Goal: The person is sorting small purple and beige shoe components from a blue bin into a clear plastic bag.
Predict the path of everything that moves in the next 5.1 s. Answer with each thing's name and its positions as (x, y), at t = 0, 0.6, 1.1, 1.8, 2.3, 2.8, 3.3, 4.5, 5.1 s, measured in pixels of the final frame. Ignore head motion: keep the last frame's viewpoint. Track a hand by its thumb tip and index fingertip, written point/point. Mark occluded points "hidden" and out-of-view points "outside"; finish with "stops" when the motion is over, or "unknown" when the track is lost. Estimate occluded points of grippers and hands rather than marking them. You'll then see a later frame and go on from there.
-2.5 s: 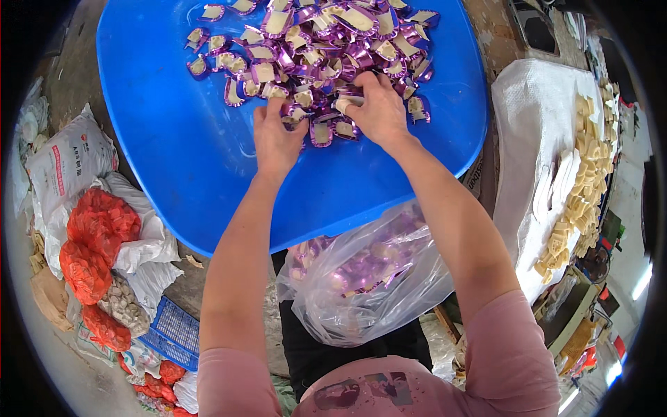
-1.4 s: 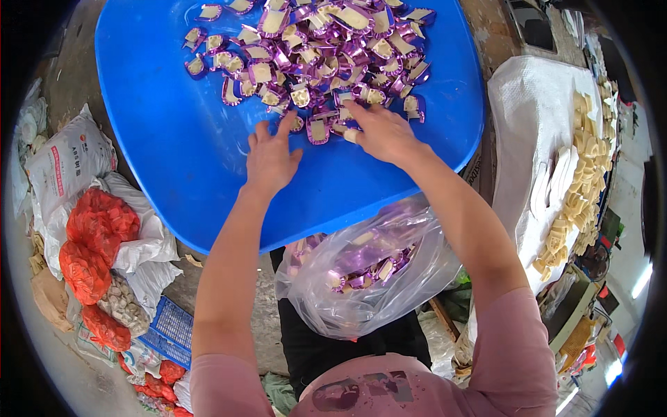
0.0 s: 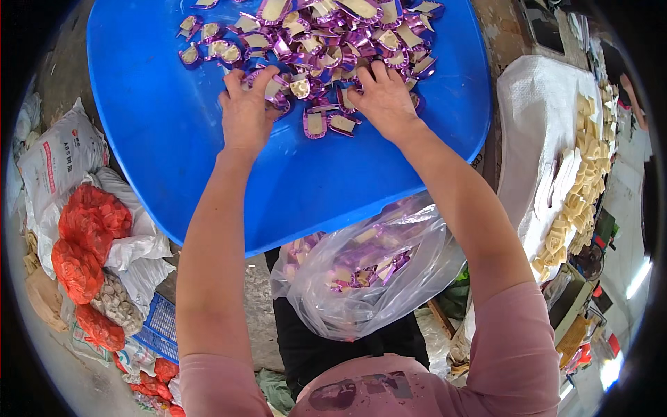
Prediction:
handful of purple and beige shoe heels: (268, 88) (272, 179) (333, 268) hidden hidden hidden hidden hidden hidden
handful of purple and beige shoe heels: (411, 100) (413, 148) (392, 142) hidden hidden hidden hidden hidden hidden
handful of purple and beige shoe heels: hidden (281, 129) (281, 129) (285, 119) (296, 158) hidden hidden hidden hidden
handful of purple and beige shoe heels: (342, 123) (342, 123) (342, 123) (332, 120) (375, 128) hidden hidden hidden hidden
handful of purple and beige shoe heels: hidden hidden hidden hidden hidden (285, 126) (294, 118) (285, 103) (290, 188)
handful of purple and beige shoe heels: hidden hidden hidden hidden hidden (376, 103) (382, 85) (371, 87) (395, 161)
left hand: (269, 112)/(272, 72) (288, 180)/(283, 154) (351, 292)/(351, 252) (288, 158)/(298, 113) (309, 185)/(305, 141) (342, 301)/(362, 281) (314, 145)/(300, 118) (297, 120)/(277, 86) (291, 180)/(302, 166)
right hand: (369, 101)/(358, 94) (396, 125)/(388, 114) (387, 154)/(378, 123) (338, 131)/(346, 81) (376, 156)/(372, 126) (420, 246)/(396, 212) (372, 115)/(351, 103) (366, 117)/(356, 88) (385, 157)/(374, 138)

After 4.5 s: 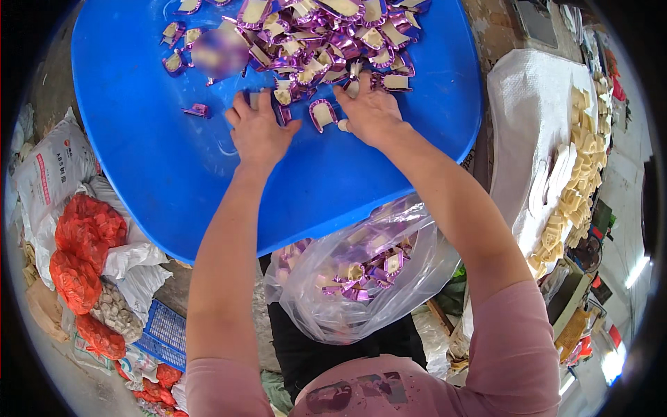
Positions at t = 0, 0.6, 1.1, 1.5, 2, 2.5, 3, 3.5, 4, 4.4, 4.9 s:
handful of purple and beige shoe heels: (269, 108) (273, 197) hidden hidden hidden hidden hidden hidden hidden hidden hidden
handful of purple and beige shoe heels: (356, 88) (380, 163) hidden hidden hidden hidden hidden hidden hidden hidden hidden
purple and beige shoe heel: (196, 111) (196, 111) (196, 111) (205, 105) (231, 142) hidden hidden hidden hidden hidden hidden
purple and beige shoe heel: hidden (231, 108) (231, 108) (234, 106) (248, 147) hidden hidden hidden hidden hidden hidden
handful of purple and beige shoe heels: hidden (381, 90) (381, 90) (371, 84) (372, 111) hidden hidden hidden hidden hidden hidden
handful of purple and beige shoe heels: hidden (272, 116) (272, 116) (272, 116) (272, 116) (272, 116) (275, 130) (277, 139) (245, 107) (342, 272) hidden
handful of purple and beige shoe heels: hidden hidden hidden hidden (355, 92) (355, 92) (352, 109) (348, 125) (360, 129) (410, 282) hidden
left hand: (282, 125)/(260, 91) (274, 188)/(286, 173) (339, 311)/(360, 293) (245, 126)/(228, 96) (254, 150)/(250, 131) (350, 313)/(368, 289) (288, 147)/(301, 93) (281, 140)/(275, 113) (254, 114)/(252, 90) (308, 285)/(331, 272) (320, 236)/(335, 205)
right hand: (353, 118)/(341, 89) (370, 159)/(359, 140) (403, 290)/(381, 268) (373, 114)/(355, 92) (374, 129)/(376, 106) (403, 298)/(380, 286) (345, 118)/(329, 83) (363, 133)/(361, 122) (375, 138)/(374, 126) (416, 282)/(414, 273) (396, 179)/(386, 141)

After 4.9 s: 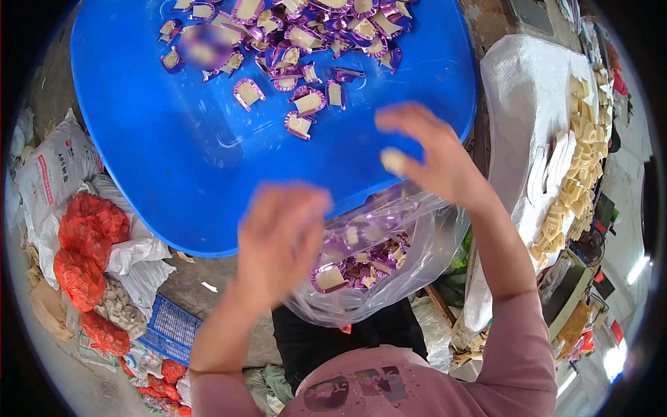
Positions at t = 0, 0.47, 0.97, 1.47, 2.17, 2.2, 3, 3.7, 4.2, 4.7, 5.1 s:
handful of purple and beige shoe heels: (303, 113) (309, 112) (299, 136) (275, 154) hidden hidden hidden hidden hidden hidden hidden
handful of purple and beige shoe heels: (340, 87) (340, 105) (341, 128) (374, 127) hidden hidden hidden hidden hidden hidden hidden
handful of purple and beige shoe heels: (248, 94) (248, 94) (248, 94) (248, 94) (248, 94) (248, 94) (281, 96) (272, 133) (325, 268) hidden hidden
handful of purple and beige shoe heels: hidden hidden hidden (295, 89) (295, 89) (295, 89) (305, 92) (300, 115) (398, 251) hidden hidden
left hand: (315, 224)/(329, 192) (300, 134)/(306, 99) (296, 152)/(288, 113) (274, 166)/(266, 125) (342, 286)/(362, 258) (343, 291)/(365, 266) (287, 103)/(277, 79) (289, 119)/(286, 115) (339, 269)/(331, 241) (308, 275)/(292, 251) (309, 291)/(309, 275)
right hand: (391, 166)/(380, 127) (344, 112)/(336, 94) (344, 156)/(319, 129) (376, 143)/(359, 109) (392, 261)/(385, 234) (396, 263)/(391, 235) (311, 100)/(315, 70) (301, 145)/(289, 106) (390, 261)/(372, 234) (434, 228)/(455, 197) (426, 254)/(417, 243)

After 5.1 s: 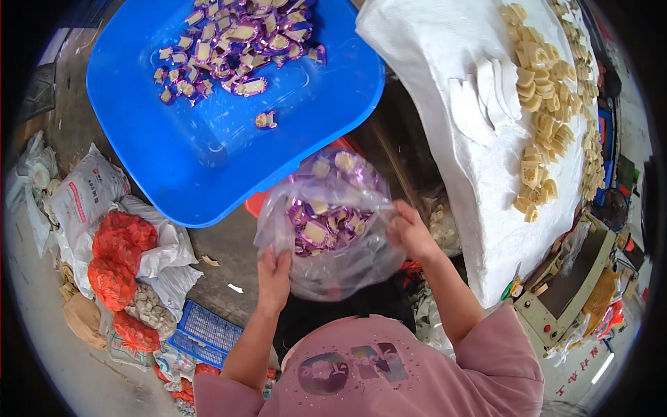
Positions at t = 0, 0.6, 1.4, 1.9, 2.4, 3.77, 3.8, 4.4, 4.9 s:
clear plastic bag: (328, 224) (312, 228) (303, 214) (315, 213) stops
handful of purple and beige shoe heels: hidden hidden (173, 90) (186, 88) (222, 149) hidden hidden hidden hidden
handful of purple and beige shoe heels: hidden hidden (286, 45) (296, 31) (295, 79) hidden hidden hidden hidden
handful of purple and beige shoe heels: hidden hidden hidden hidden (223, 111) (223, 111) (223, 111) (217, 132) hidden
handful of purple and beige shoe heels: hidden hidden hidden hidden hidden (272, 81) (272, 81) (305, 69) hidden
left hand: (283, 253)/(285, 240) (217, 278)/(208, 261) (295, 280)/(312, 270) (205, 100)/(185, 74) (224, 137)/(220, 129) (224, 152)/(225, 136) (223, 142)/(223, 125) (233, 134)/(228, 120) (244, 199)/(250, 170)
right hand: (395, 218)/(384, 209) (415, 224)/(410, 216) (330, 173)/(312, 153) (292, 52)/(286, 14) (298, 79)/(293, 68) (299, 146)/(285, 115) (299, 119)/(286, 88) (304, 77)/(305, 51) (321, 189)/(294, 157)

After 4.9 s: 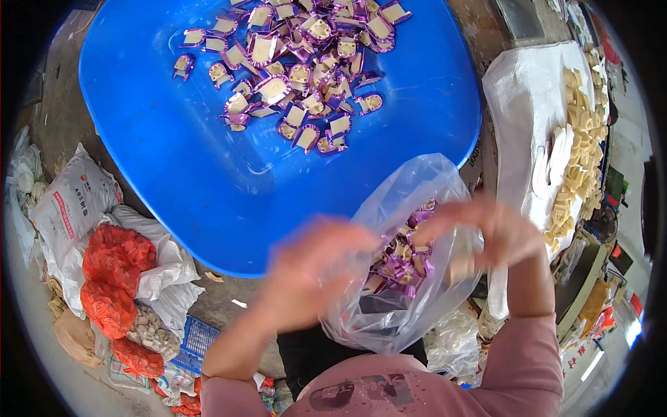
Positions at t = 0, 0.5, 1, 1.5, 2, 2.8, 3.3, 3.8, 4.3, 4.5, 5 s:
handful of purple and beige shoe heels: (236, 111) (236, 117) (387, 323) hidden hidden hidden hidden hidden hidden hidden hidden
purple and beige shoe heel: (369, 103) (364, 101) (412, 267) hidden hidden hidden hidden hidden hidden hidden hidden
purple and beige shoe heel: (306, 138) (306, 138) (306, 138) (306, 135) (293, 158) hidden hidden hidden hidden hidden hidden
handful of purple and beige shoe heels: (340, 125) (340, 125) (340, 125) (336, 122) (400, 112) hidden hidden hidden hidden hidden hidden
handful of purple and beige shoe heels: hidden hidden hidden hidden (337, 130) (337, 130) (336, 126) (350, 192) hidden hidden hidden
handful of purple and beige shoe heels: hidden hidden hidden hidden hidden (371, 104) (358, 101) (453, 124) hidden hidden hidden
handful of purple and beige shoe heels: hidden hidden hidden hidden hidden hidden hidden (342, 93) (342, 93) (342, 93) (350, 113)
handful of purple and beige shoe heels: hidden hidden hidden hidden hidden hidden hidden hidden (275, 93) (275, 93) (264, 112)
left hand: (347, 259)/(362, 228) (244, 130)/(234, 101) (386, 348)/(412, 317) (305, 138)/(282, 117) (294, 166)/(290, 153) (337, 191)/(346, 158) (338, 145)/(328, 114) (344, 229)/(345, 173) (363, 268)/(385, 252) (285, 128)/(280, 83) (271, 116)/(256, 91)
right hand: (441, 250)/(418, 216) (370, 115)/(366, 84) (440, 280)/(418, 261) (338, 137)/(341, 106) (397, 118)/(397, 98) (424, 176)/(408, 129) (368, 131)/(349, 92) (485, 160)/(429, 90) (453, 283)/(422, 255) (408, 175)/(394, 131) (348, 130)/(342, 106)

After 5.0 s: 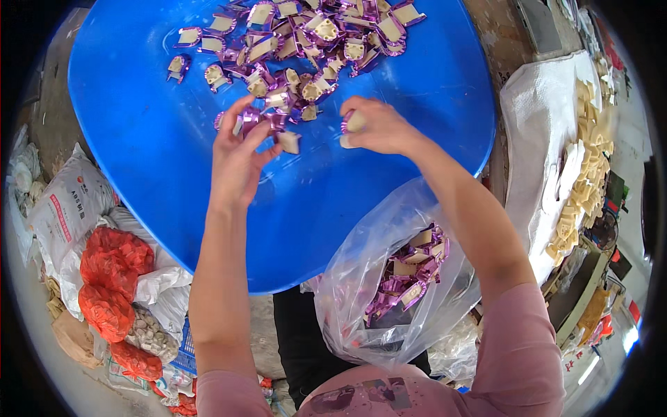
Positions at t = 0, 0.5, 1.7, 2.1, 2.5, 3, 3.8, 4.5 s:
handful of purple and beige shoe heels: (352, 122) (412, 180) (424, 262) hidden hidden hidden hidden hidden
handful of purple and beige shoe heels: (261, 123) (304, 147) (424, 324) hidden hidden hidden hidden hidden
pair of purple and beige shoe heels: (231, 123) (236, 135) (236, 135) (236, 135) (236, 135) (305, 230) hidden hidden
handful of purple and beige shoe heels: hidden (302, 102) (302, 102) (302, 102) (302, 102) (400, 195) hidden hidden
handful of purple and beige shoe heels: hidden hidden hidden hidden hidden (238, 103) (242, 94) (300, 188)
handful of purple and beige shoe heels: hidden hidden hidden hidden hidden (323, 90) (331, 87) (414, 226)
left hand: (267, 126)/(251, 98) (301, 158)/(313, 136) (402, 329)/(435, 315) (360, 325)/(402, 305) (246, 156)/(240, 114) (327, 256)/(330, 217) (265, 114)/(249, 75) (295, 215)/(300, 171)
right hand: (350, 141)/(344, 114) (395, 218)/(389, 161) (410, 303)/(393, 285) (434, 329)/(422, 305) (308, 138)/(310, 83) (399, 234)/(375, 180) (323, 110)/(329, 74) (423, 240)/(418, 215)

